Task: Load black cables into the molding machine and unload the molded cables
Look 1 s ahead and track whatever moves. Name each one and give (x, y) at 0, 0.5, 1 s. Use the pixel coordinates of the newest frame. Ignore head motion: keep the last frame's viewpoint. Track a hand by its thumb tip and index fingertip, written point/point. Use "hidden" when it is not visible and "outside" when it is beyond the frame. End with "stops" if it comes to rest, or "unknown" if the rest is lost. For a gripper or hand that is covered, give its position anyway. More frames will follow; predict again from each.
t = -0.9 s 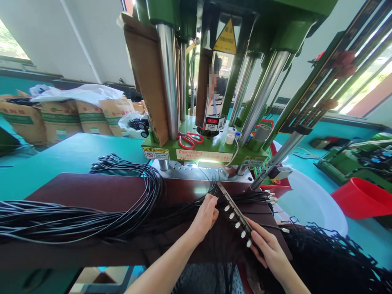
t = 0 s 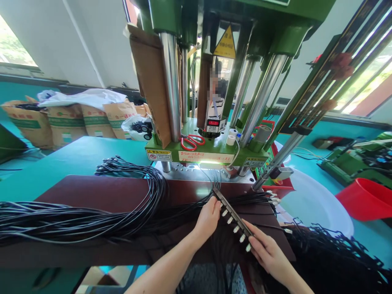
metal connector fixture bar: (233, 213) (240, 194) (211, 185)
black cables with white connectors: (222, 247) (235, 232) (228, 223)
left hand: (221, 201)/(220, 209) (219, 224)/(222, 225) (197, 210)/(198, 212)
right hand: (249, 236)/(241, 221) (257, 204)/(252, 201) (232, 188)/(224, 183)

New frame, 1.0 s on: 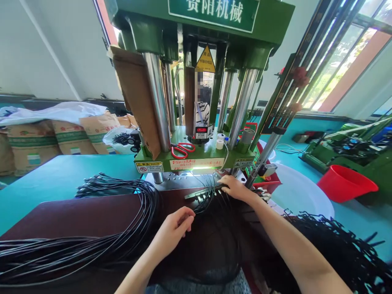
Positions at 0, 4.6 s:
black cables with white connectors: (225, 225) (223, 209)
black cables with molded ends: (204, 202) (211, 186)
left hand: (193, 217)/(195, 219) (206, 174)/(208, 171)
right hand: (225, 190)/(218, 186) (315, 234)/(319, 217)

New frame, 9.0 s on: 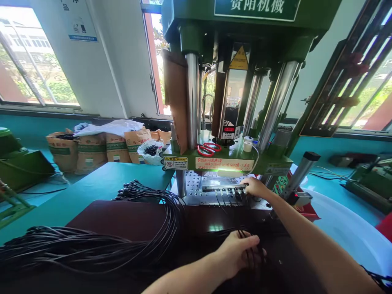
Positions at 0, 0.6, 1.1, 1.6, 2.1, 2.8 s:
black cables with white connectors: (241, 227) (229, 200) (230, 202) stops
left hand: (257, 236)/(253, 239) (229, 188)/(230, 189) (229, 189)/(231, 193) (210, 183)/(208, 178) (207, 182)/(209, 180) (211, 181)/(213, 180)

